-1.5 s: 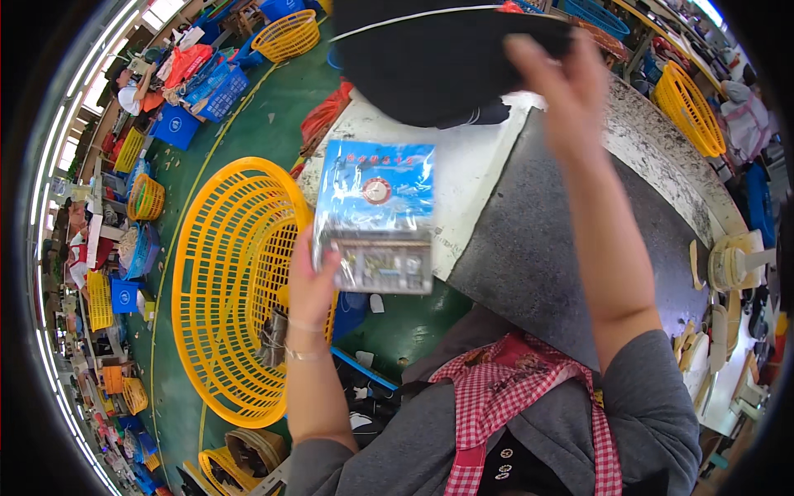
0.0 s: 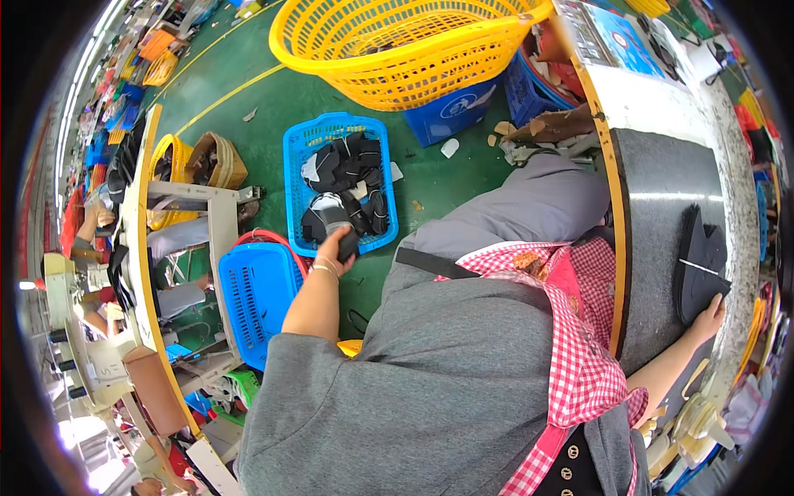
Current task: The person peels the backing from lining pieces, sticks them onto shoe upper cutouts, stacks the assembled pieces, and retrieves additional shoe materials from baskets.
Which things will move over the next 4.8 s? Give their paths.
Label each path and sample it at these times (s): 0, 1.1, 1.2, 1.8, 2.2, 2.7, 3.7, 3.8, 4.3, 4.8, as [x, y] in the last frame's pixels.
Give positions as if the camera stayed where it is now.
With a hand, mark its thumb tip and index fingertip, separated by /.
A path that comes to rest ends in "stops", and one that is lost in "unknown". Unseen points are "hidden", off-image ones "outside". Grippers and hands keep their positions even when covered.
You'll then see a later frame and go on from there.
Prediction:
stack of black shoe upper cutouts: [701, 267] [697, 285] stops
large yellow plastic basket: [403, 43] [403, 43] [403, 43] [429, 56] [421, 79] [417, 69] [409, 84] [408, 87] [404, 87] [424, 58]
red plastic bag: [588, 15] [588, 15] [588, 15] [588, 15] [578, 24] [584, 34] [586, 60] stops
left hand: [348, 225]/[346, 232] outside [557, 2]/[564, 0] [476, 48]/[465, 54] [480, 102]/[469, 112] [487, 87]/[471, 106] [455, 129]/[448, 138] [450, 135]/[448, 142] [435, 139]/[452, 142] [478, 91]/[464, 110]
right hand: [718, 295]/[722, 296] [755, 150]/[757, 142] [728, 92]/[727, 81] [524, 48]/[526, 51] [575, 54]/[579, 57] [543, 41]/[548, 46] [576, 54]/[577, 47] [591, 59]/[588, 48] [593, 66]/[588, 62] [591, 42]/[588, 44]

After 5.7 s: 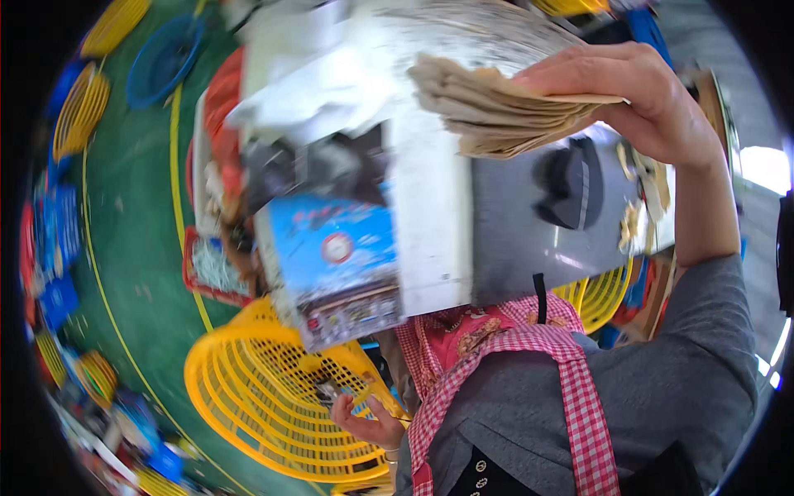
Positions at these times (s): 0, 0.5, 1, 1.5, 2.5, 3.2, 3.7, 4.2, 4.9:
stack of black shoe upper cutouts: [571, 184] [647, 181] [566, 207] [575, 226] [575, 222] [575, 222] [575, 222] [575, 222] [566, 216]
stack of tan paper-backed lining pieces: [502, 109] [662, 180] [631, 203] [631, 203] [633, 190] [622, 168] [637, 188] [633, 199] [630, 201]
tan backing paper scraps: [630, 223] [630, 223] [630, 223] [630, 223] [630, 223] [630, 223] [620, 260] [617, 290] hidden
loose white loop band: hidden [622, 250] [622, 250] [622, 250] [622, 250] [622, 250] [617, 267] hidden hidden
white elastic tie: [584, 186] [654, 184] [574, 216] [591, 216] [592, 222] [592, 222] [592, 222] [592, 222] [585, 203]
white serrated lining piece: hidden [605, 257] [600, 249] [636, 223] hidden hidden hidden hidden hidden
left hand: [367, 399]/[342, 397] [578, 232]/[588, 208] [547, 200]/[549, 151] [572, 213]/[586, 188] [613, 204]/[630, 194] [615, 177]/[611, 159] [626, 201]/[636, 192] [614, 228]/[637, 193] [573, 203]/[576, 174]
right hand: [580, 111]/[535, 79] [672, 203]/[668, 185] [568, 270]/[580, 236] [608, 219]/[632, 209] [628, 224]/[638, 212] [617, 169]/[618, 163] [611, 291]/[611, 288] [615, 271]/[616, 268] [626, 201]/[638, 187]

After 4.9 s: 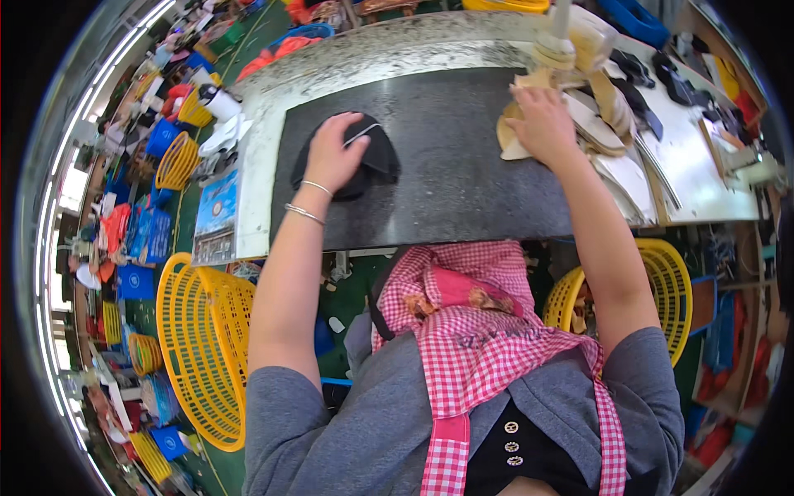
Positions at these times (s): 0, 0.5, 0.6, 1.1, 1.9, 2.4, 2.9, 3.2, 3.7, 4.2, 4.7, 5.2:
stack of black shoe upper cutouts: [350, 155] [351, 167] [361, 169] [365, 195] [325, 135] stops
white elastic tie: [362, 131] [347, 161] [350, 172] [360, 192] hidden hidden hidden hidden hidden hidden hidden hidden
black shoe upper cutout: hidden hidden hidden hidden hidden [369, 144] [417, 171] [435, 216] stops
white serrated lining piece: hidden [524, 131] [524, 131] [524, 131] [530, 146] [540, 110] [515, 106] [444, 143] [454, 127] [411, 126] [392, 138] [423, 143]
left hand: [370, 143]/[359, 115] [343, 151]/[325, 139] [350, 156]/[326, 130] [349, 177]/[345, 150] [293, 114]/[289, 102] [322, 116]/[326, 104] [366, 138]/[371, 111] [408, 179]/[406, 171] [413, 172]/[417, 176] [415, 168]/[424, 165] [431, 173]/[430, 162] [422, 161]/[415, 148]
right hand: [510, 118]/[516, 92] [376, 148]/[367, 134] [371, 149]/[367, 139] [381, 183]/[389, 170] [535, 127]/[548, 111] [567, 93]/[568, 82] [521, 109]/[509, 92] [425, 188]/[429, 176] [434, 181]/[433, 168] [430, 170]/[425, 155] [437, 160]/[435, 151] [474, 147]/[466, 146]

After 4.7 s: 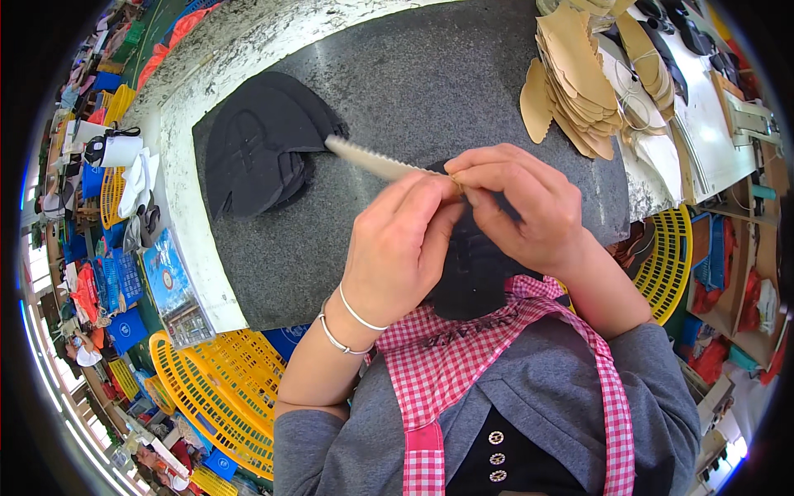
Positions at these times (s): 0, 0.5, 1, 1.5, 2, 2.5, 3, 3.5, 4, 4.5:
stack of black shoe upper cutouts: [267, 144] [267, 144] [267, 144] [267, 144] [267, 144] [261, 155] [267, 140] [296, 126] stops
stack of tan paper-backed lining pieces: [573, 81] [573, 81] [573, 81] [573, 81] [573, 81] [573, 81] [573, 82] [581, 98] stops
white serrated lining piece: [385, 164] [450, 178] [459, 247] [460, 191] [450, 196] [457, 203] [457, 203] hidden hidden hidden
tan backing paper: hidden [488, 185] [600, 203] [597, 207] [595, 210] hidden hidden hidden hidden hidden
black shoe upper cutout: hidden hidden hidden hidden hidden hidden hidden [446, 220] [468, 244] [468, 244]
white serrated lining piece: hidden hidden hidden hidden hidden hidden hidden [597, 89] [590, 83] [564, 103]
left hand: [457, 207]/[454, 190] [448, 203]/[431, 177] [395, 246]/[417, 185] [403, 216]/[399, 217] [409, 217]/[385, 226] [239, 149]/[192, 136] [208, 141]/[191, 143] [343, 172]/[321, 115] [503, 182]/[527, 132] [532, 175]/[536, 170]
right hand: [468, 190]/[468, 182] [526, 166]/[513, 163] [576, 245]/[567, 203] [503, 189]/[523, 200] [487, 196]/[514, 193] [571, 164]/[578, 136] [577, 94]/[569, 76] [575, 139]/[585, 114] [584, 90]/[584, 73] [557, 170]/[542, 147]

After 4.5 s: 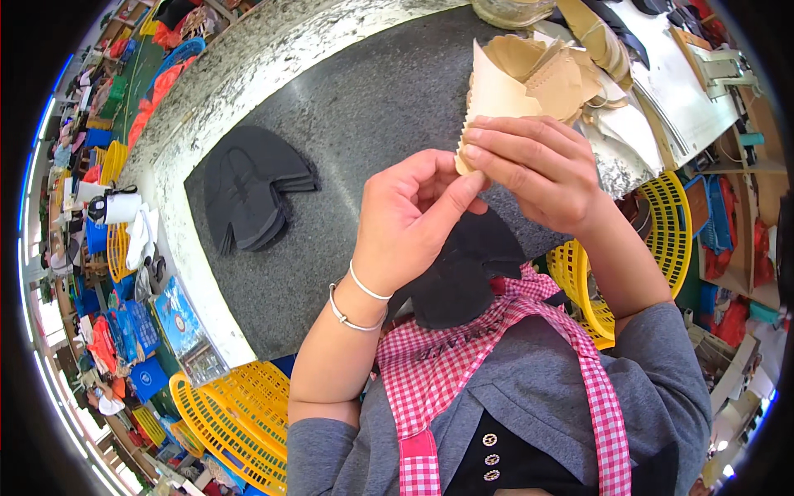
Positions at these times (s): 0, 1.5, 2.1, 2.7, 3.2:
white serrated lining piece: [494, 102] [463, 261] [413, 209] [413, 217] [417, 219]
tan backing paper: hidden [584, 182] [576, 206] stops
left hand: [474, 178]/[480, 173] [405, 259]/[416, 201] [351, 246]/[365, 241] [382, 252]/[363, 250] [234, 170]/[198, 166]
right hand: [500, 168]/[476, 150] [608, 133]/[580, 132] [450, 193]/[472, 196] [456, 205]/[472, 201] [495, 134]/[509, 107]

